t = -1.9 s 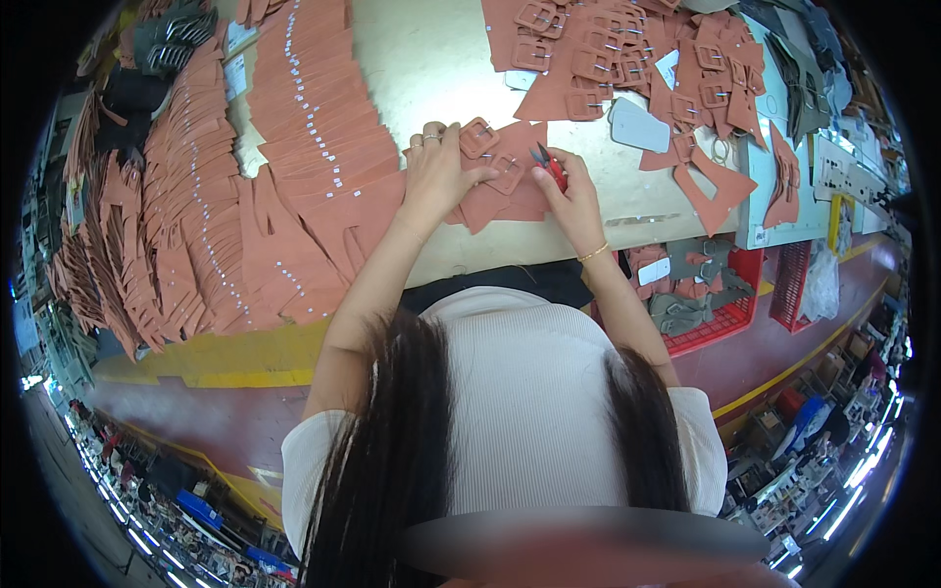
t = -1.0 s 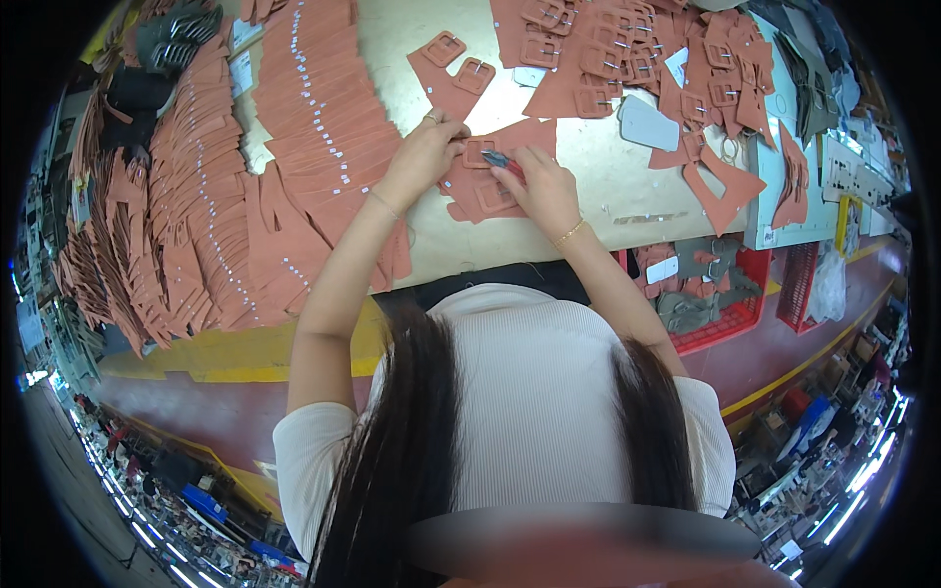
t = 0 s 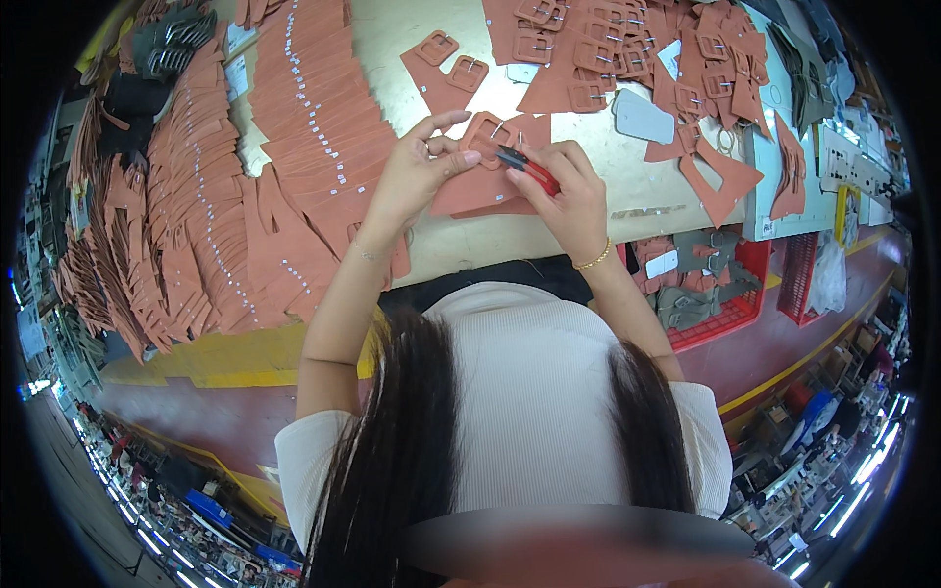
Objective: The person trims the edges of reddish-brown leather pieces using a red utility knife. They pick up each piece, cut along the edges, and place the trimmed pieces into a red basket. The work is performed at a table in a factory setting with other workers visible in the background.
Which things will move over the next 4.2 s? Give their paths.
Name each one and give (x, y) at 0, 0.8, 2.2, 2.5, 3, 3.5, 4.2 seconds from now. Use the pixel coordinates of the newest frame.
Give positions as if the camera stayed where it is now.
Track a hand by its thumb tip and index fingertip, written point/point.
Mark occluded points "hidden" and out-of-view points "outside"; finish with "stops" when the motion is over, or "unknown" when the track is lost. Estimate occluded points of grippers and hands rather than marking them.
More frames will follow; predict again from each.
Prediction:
red thread snips: (532, 171) (530, 162) (547, 150) (612, 158) (607, 173) stops
small two-buckle leather piece: (444, 76) (444, 76) (444, 76) (444, 76) (444, 76) (445, 77) (430, 97)
large two-buckle leather piece: (478, 169) (487, 168) (477, 193) (461, 195) stops
left hand: (475, 156)/(467, 122) (487, 157)/(475, 137) (453, 231)/(440, 192) (448, 188)/(459, 182) (447, 170)/(439, 142) (440, 100)/(429, 78) (437, 83)/(423, 48)
right hand: (514, 174)/(529, 151) (510, 165)/(524, 141) (524, 149)/(522, 173) (595, 156)/(613, 141) (496, 141)/(483, 120) (496, 142)/(487, 119) (503, 117)/(493, 107)

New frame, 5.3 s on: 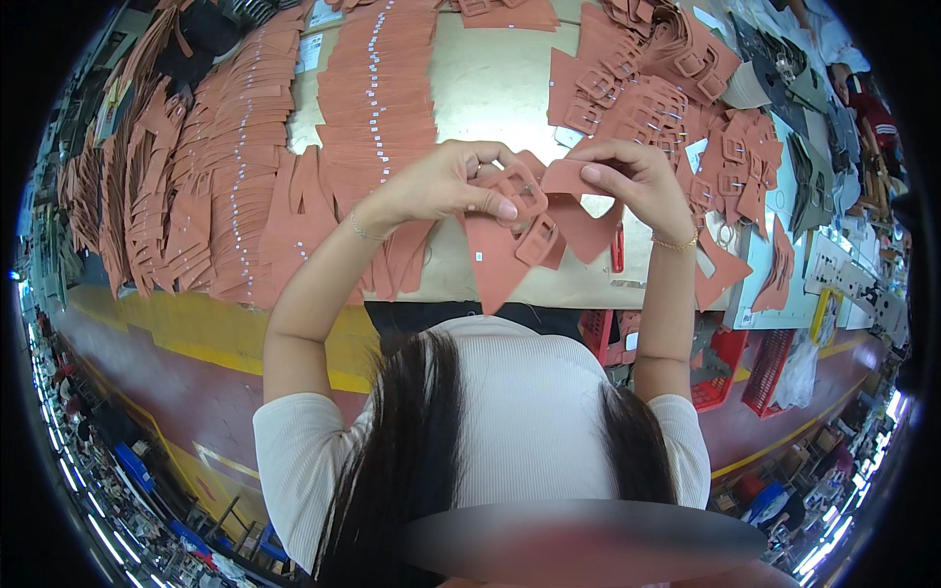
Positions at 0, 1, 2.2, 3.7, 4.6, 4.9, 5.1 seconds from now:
small two-buckle leather piece: (509, 235) (498, 199) (521, 255) (510, 250) (506, 226) (494, 220) (481, 192)
forked leather strap piece: (585, 206) (554, 203) (510, 263) (571, 248) (585, 265) (583, 256) (555, 250)
left hand: (514, 218)/(526, 188) (521, 187)/(522, 153) (547, 244)/(565, 186) (514, 209)/(517, 214) (508, 230)/(519, 202) (504, 230)/(526, 217) (506, 215)/(516, 207)
right hand: (585, 168)/(572, 162) (528, 183)/(540, 161) (575, 227)/(583, 203) (540, 200)/(534, 161) (532, 186)/(544, 184) (545, 165)/(549, 154) (487, 243)/(483, 218)

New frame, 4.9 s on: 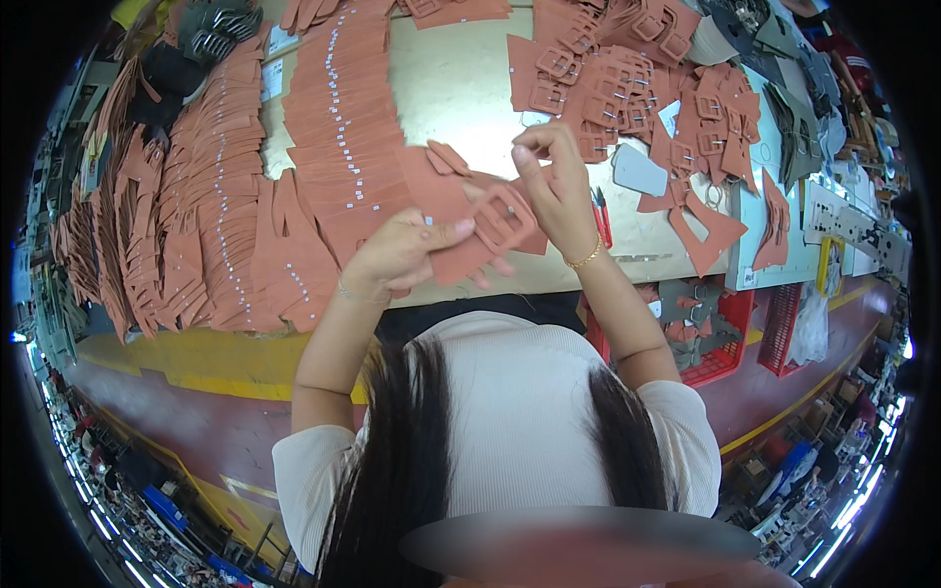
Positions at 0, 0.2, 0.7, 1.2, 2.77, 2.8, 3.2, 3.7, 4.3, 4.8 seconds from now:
small two-buckle leather piece: (459, 213) (446, 189) (420, 207) (445, 204) (420, 167) (421, 165) (420, 161) (438, 144) (469, 190) (469, 197)
forked leather strap piece: (526, 232) (505, 232) (485, 261) (522, 237) (512, 173) (514, 171) (516, 169) (504, 164) (513, 210) (513, 172)
left hand: (473, 222)/(496, 206) (472, 207)/(484, 197) (442, 210)/(469, 208) (479, 231)/(480, 232) (472, 183)/(464, 182) (471, 184)/(463, 183) (472, 179)/(462, 172) (480, 160)/(456, 154) (503, 222)/(494, 237) (471, 196)/(497, 198)
right hand: (508, 151)/(511, 140) (465, 238)/(458, 214) (493, 269)/(491, 257) (502, 215)/(493, 210) (537, 157)/(536, 155) (543, 154)/(541, 154) (551, 154)/(547, 158) (521, 171)/(526, 173) (529, 204)/(538, 202) (518, 173)/(520, 140)

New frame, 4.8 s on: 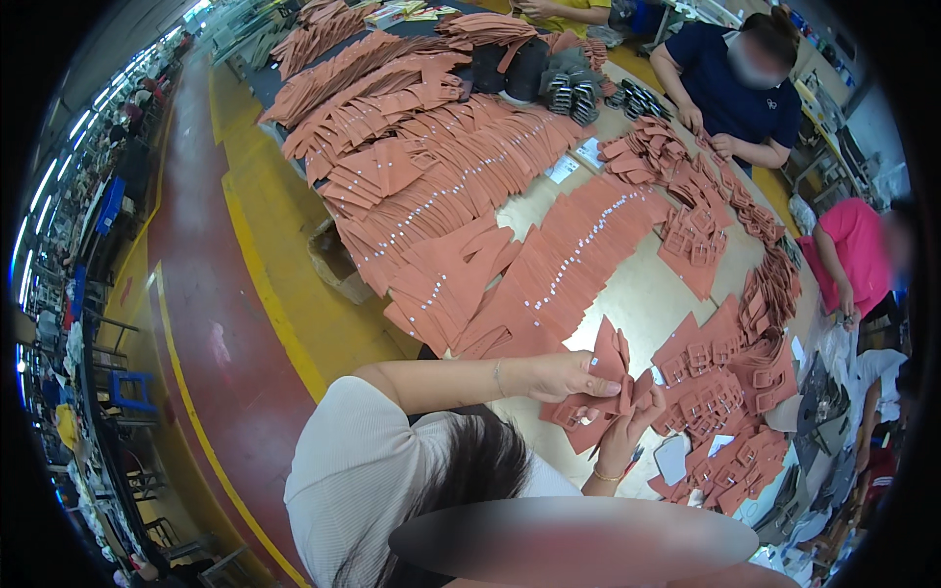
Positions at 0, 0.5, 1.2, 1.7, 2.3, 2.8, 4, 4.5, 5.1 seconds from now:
small two-buckle leather piece: (604, 382) (600, 391) (597, 381) (603, 376) (604, 360) (612, 310) stops
large two-buckle leather piece: (566, 415) (566, 415) (566, 415) (566, 415) (566, 415) (566, 415) (556, 401) (553, 397) (576, 413)
forked leather strap piece: (637, 394) (632, 411) (621, 407) (634, 404) (648, 394) (643, 342) stops
forked leather strap piece: (585, 437) (585, 437) (585, 437) (585, 437) (585, 437) (585, 437) (586, 427) (596, 417) (616, 439)
left hand: (618, 386)/(620, 399) (616, 403)/(601, 414) (615, 403)/(596, 421) (608, 407)/(597, 403) (600, 352)/(604, 347) (579, 365)/(594, 332) (567, 397)/(571, 380) (558, 405)/(581, 392) (576, 403)/(581, 401)
right hand: (631, 397)/(650, 381) (657, 412)/(641, 398) (632, 399)/(631, 396) (636, 405)/(635, 413) (661, 400)/(668, 388) (629, 381)/(647, 369) (589, 409)/(600, 402) (602, 396)/(607, 390) (614, 401)/(612, 393)

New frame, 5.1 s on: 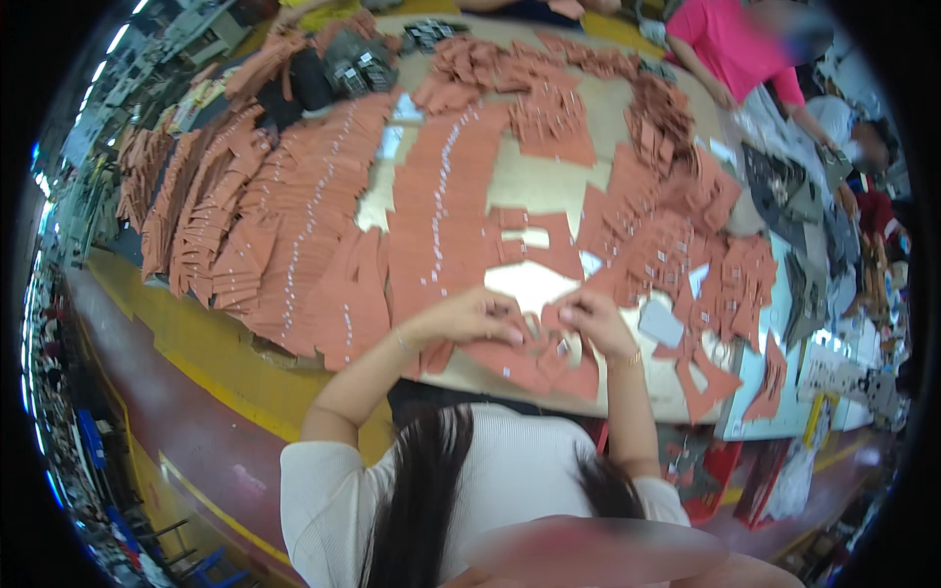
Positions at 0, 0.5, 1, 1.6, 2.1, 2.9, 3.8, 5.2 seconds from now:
large two-buckle leather piece: (515, 356) (512, 345) (512, 321) (519, 317) (520, 317) (534, 355) (548, 352) (528, 282)
forked leather strap piece: (573, 353) (580, 350) (565, 328) (565, 282) (571, 286) (582, 340) (592, 307) (574, 308)
left hand: (517, 342)/(523, 336) (518, 331)/(531, 311) (530, 302)/(534, 287) (544, 299)/(548, 279) (540, 296)/(544, 279) (537, 360)/(544, 351) (561, 328)/(566, 327) (537, 291)/(550, 279)
right hand: (557, 315)/(551, 308) (553, 306)/(546, 299) (545, 294)/(545, 282) (587, 267)/(586, 272) (600, 272)/(594, 272) (566, 291)/(585, 308) (577, 298)/(578, 297) (580, 300)/(570, 305)

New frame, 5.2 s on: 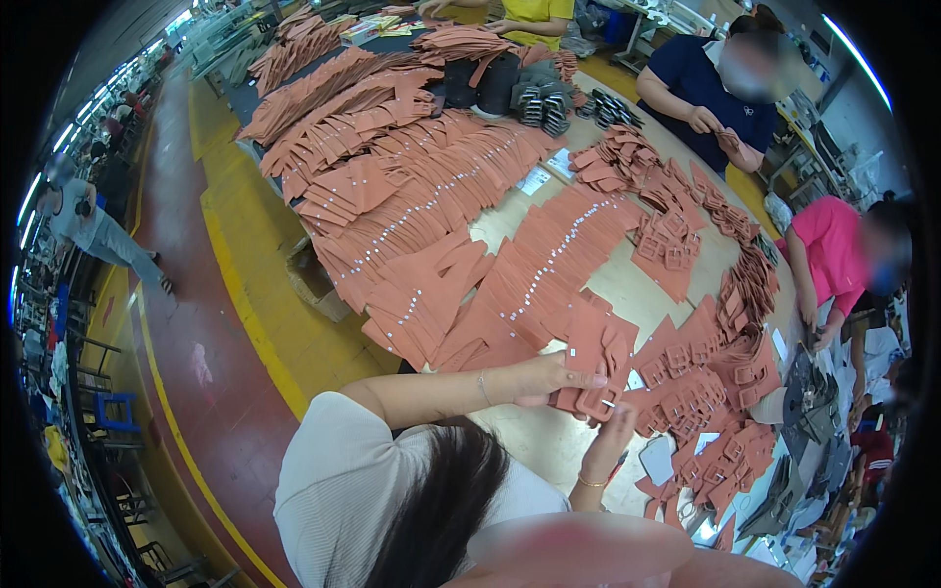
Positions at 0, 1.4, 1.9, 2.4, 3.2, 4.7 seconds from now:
large two-buckle leather piece: (593, 367) (584, 348) (585, 357) (586, 349) (566, 322) (557, 290)
forked leather strap piece: (603, 409) (601, 427) (592, 425) (596, 416) (599, 376) (598, 329)
left hand: (600, 379)/(609, 375) (583, 350)/(596, 363) (589, 381)/(594, 388) (594, 389)/(598, 378) (583, 364)/(588, 354) (569, 331)/(567, 321)
right hand: (617, 405)/(606, 405) (621, 425)/(617, 410) (607, 412)/(606, 399) (612, 403)/(619, 392) (602, 390)/(604, 393) (603, 346)/(604, 353)

